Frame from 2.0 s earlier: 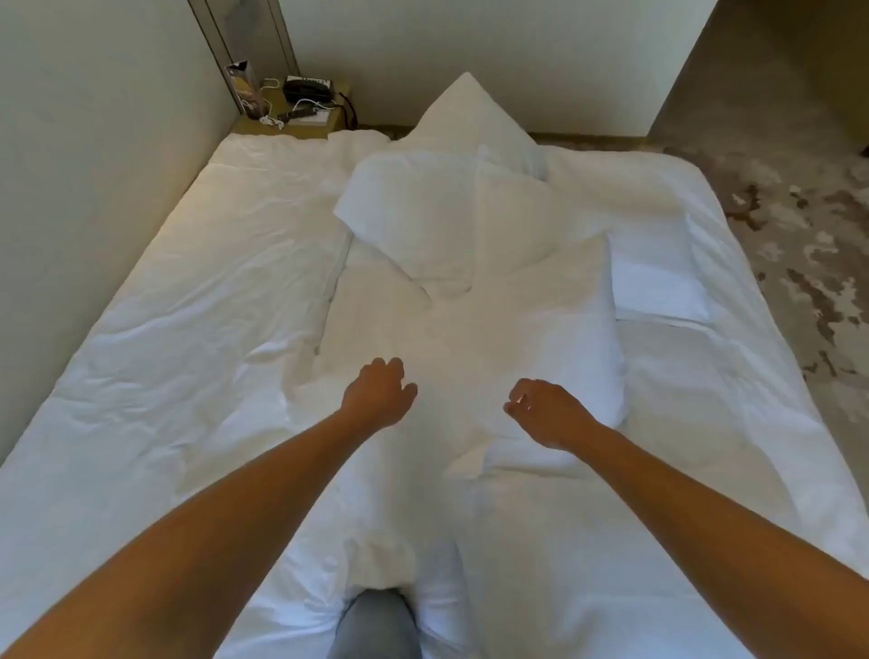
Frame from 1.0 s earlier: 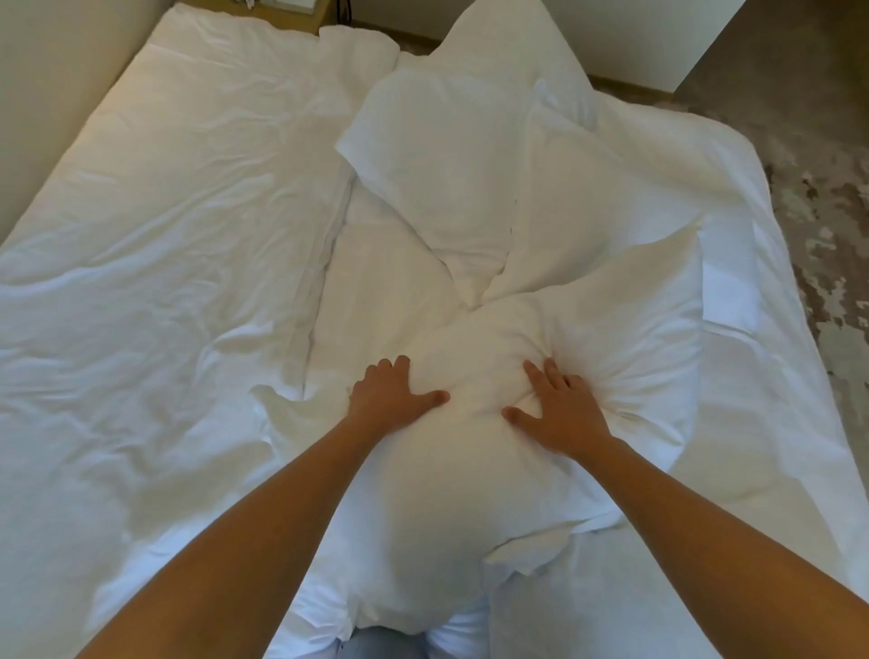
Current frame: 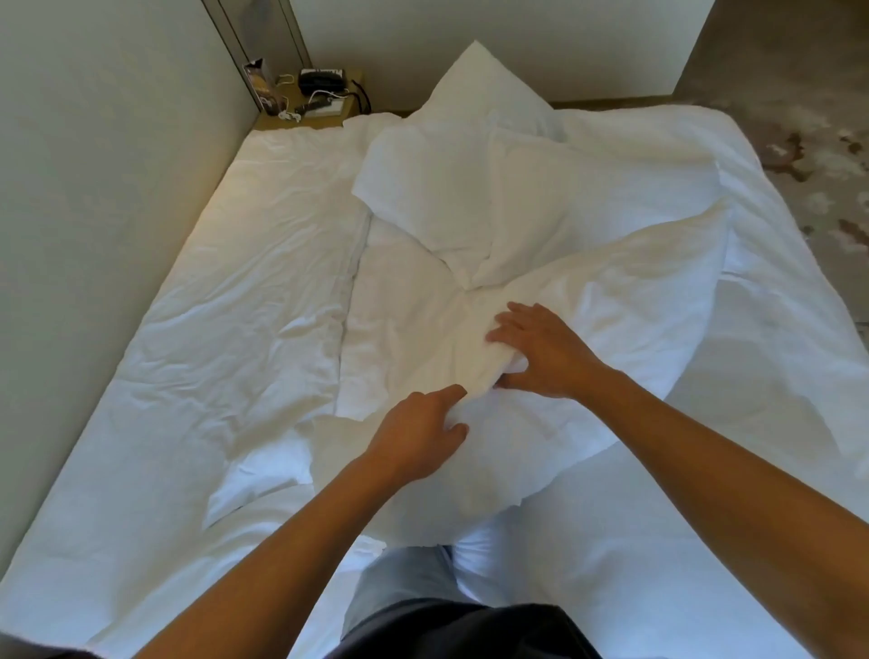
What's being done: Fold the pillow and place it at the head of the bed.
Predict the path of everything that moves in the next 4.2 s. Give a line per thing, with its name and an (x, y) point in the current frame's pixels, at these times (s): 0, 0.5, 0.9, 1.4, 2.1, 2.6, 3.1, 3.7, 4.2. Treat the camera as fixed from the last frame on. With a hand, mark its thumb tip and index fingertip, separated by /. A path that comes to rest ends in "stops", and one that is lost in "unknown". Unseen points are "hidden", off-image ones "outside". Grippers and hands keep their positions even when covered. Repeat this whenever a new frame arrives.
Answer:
white pillow: (509, 374) (593, 437) (604, 456) (484, 518) outside (238, 642) (274, 627) (293, 607) outside
left hand: (468, 417)/(467, 388) (538, 524)/(519, 504) (500, 544)/(497, 544) (300, 524)/(311, 520) outside/(109, 651) (62, 637)/(83, 640) (93, 656)/outside outside outside
right hand: (490, 386)/(490, 337) (606, 441)/(624, 451) (616, 458)/(645, 483) (507, 424)/(536, 463) (243, 585)/(263, 600) (292, 491)/(296, 505) (342, 496)/(357, 490) (344, 491)/(359, 490) (230, 479)/(249, 485)

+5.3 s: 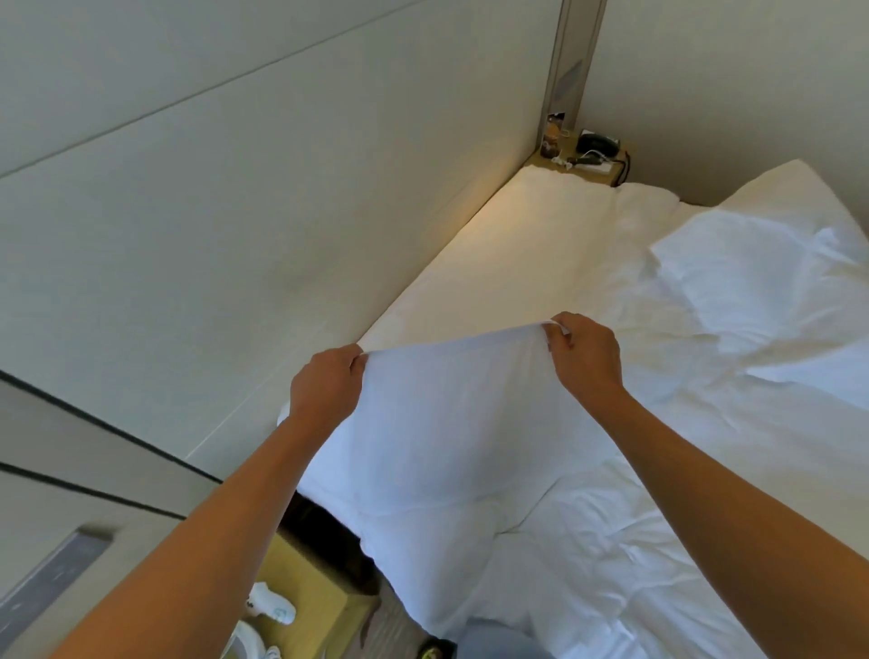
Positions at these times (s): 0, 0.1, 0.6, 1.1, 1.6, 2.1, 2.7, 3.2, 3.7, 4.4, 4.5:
white pillow: (475, 408) (478, 403) (480, 382) (471, 383) (449, 372) (448, 373) (439, 359) (406, 308) (416, 288) (416, 288) (404, 282)
left hand: (356, 352)/(358, 369) (358, 349)/(359, 366) (365, 357)/(364, 363) (338, 340)/(343, 344) (325, 321)/(324, 333) (330, 319)/(327, 333) (315, 312)/(311, 330) (269, 282)/(269, 302) (292, 292)/(292, 308) (308, 270)/(306, 287) (294, 261)/(293, 277)
right hand: (556, 323)/(550, 337) (550, 316)/(545, 332) (535, 314)/(536, 324) (539, 334)/(542, 344) (524, 297)/(525, 302) (523, 301)/(523, 306) (519, 271)/(516, 274) (470, 210)/(470, 217) (469, 206)/(470, 209) (453, 194)/(454, 201) (437, 182)/(438, 190)

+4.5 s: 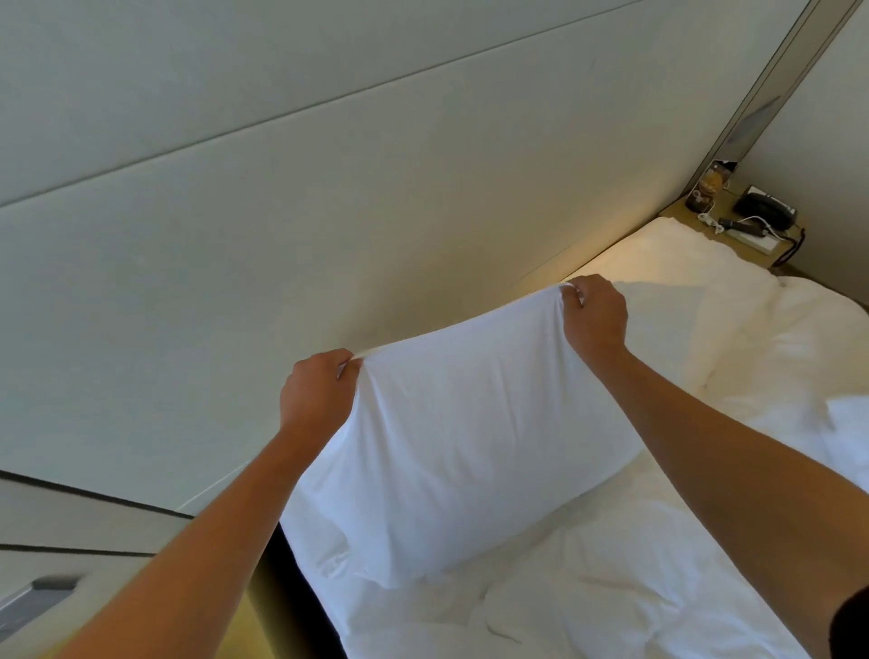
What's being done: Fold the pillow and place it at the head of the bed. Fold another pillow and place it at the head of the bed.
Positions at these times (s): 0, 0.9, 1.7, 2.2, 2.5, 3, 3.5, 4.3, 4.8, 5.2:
white pillow: (489, 428) (459, 365) (430, 352) stops
left hand: (349, 362)/(340, 390) (371, 431)/(365, 397) outside outside outside outside outside outside outside outside
right hand: (574, 286)/(570, 291) (437, 410)/(445, 375) outside outside outside outside outside outside outside outside

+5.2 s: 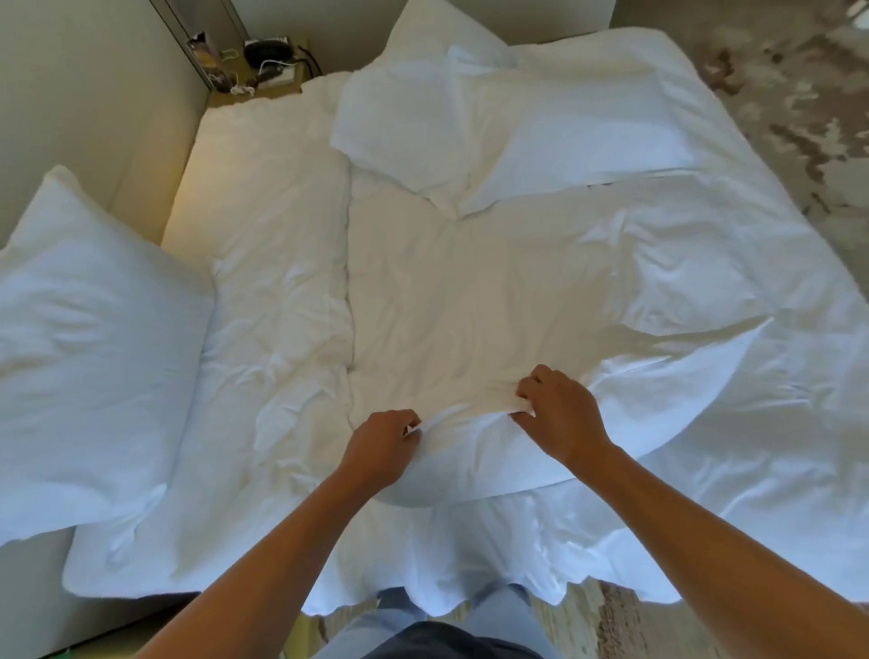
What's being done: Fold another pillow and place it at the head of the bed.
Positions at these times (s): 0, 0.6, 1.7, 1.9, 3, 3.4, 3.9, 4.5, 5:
white pillow: (530, 408) (521, 410) (521, 412) (503, 403) (184, 427) (186, 410) (188, 408) (172, 383) (65, 365)
left hand: (415, 431)/(417, 443) (390, 384)/(390, 397) (381, 378)/(384, 398) (353, 353)/(356, 379) (48, 452)/(66, 462) (98, 433)/(106, 432) (82, 435)/(100, 440) (11, 444)/(32, 462) outside
right hand: (512, 410)/(524, 397) (555, 342)/(569, 353) (578, 350)/(573, 346) (574, 319)/(568, 322) (236, 345)/(242, 344) (236, 340)/(244, 345) (246, 339)/(250, 342) (207, 307)/(206, 312) (81, 259)/(86, 264)

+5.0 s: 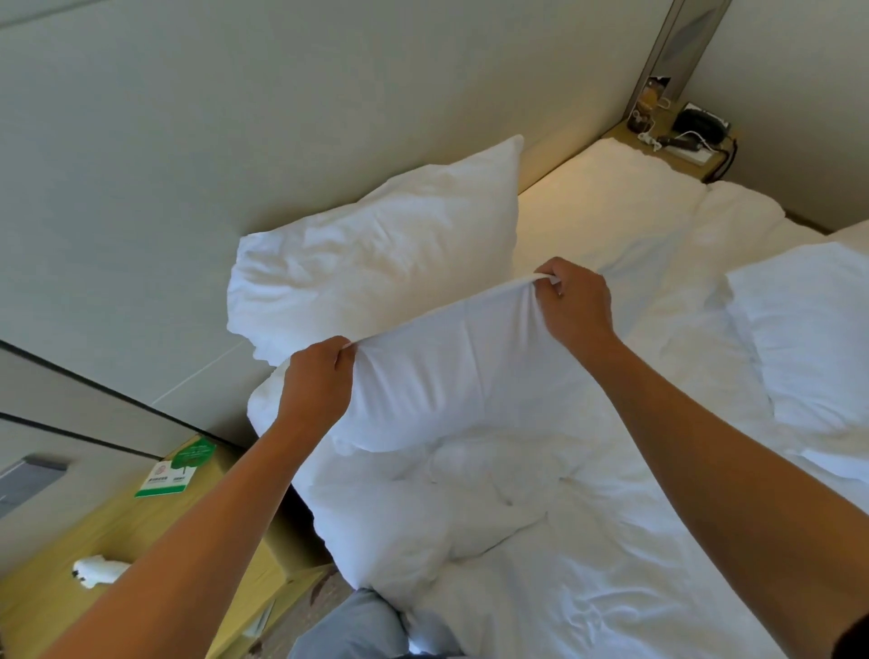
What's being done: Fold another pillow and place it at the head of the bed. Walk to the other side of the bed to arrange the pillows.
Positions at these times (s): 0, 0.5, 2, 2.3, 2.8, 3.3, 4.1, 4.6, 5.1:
white pillow: (475, 367) (479, 366) (416, 337) (400, 340) (413, 394) hidden hidden hidden hidden
left hand: (342, 343)/(343, 372) (407, 372)/(409, 394) (360, 409)/(359, 374) (361, 415)/(360, 381) (480, 597)/(487, 587) outside unknown
right hand: (543, 277)/(538, 279) (556, 298)/(550, 296) (406, 386)/(431, 354) (415, 396)/(438, 372) outside outside unknown

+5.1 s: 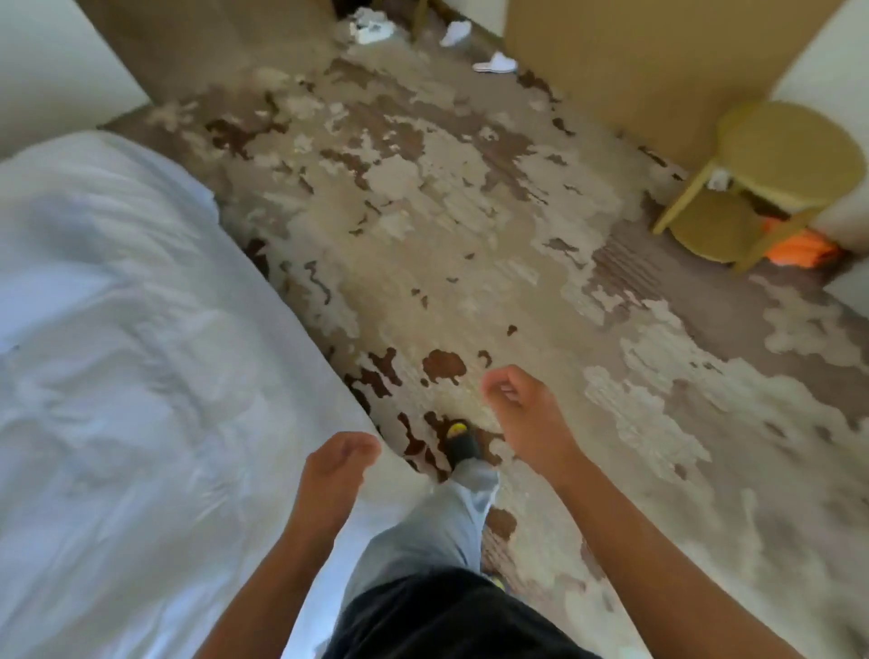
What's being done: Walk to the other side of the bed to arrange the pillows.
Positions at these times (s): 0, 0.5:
left hand: (372, 443)/(380, 446) (406, 172)/(411, 170)
right hand: (486, 386)/(477, 386) (471, 202)/(467, 201)

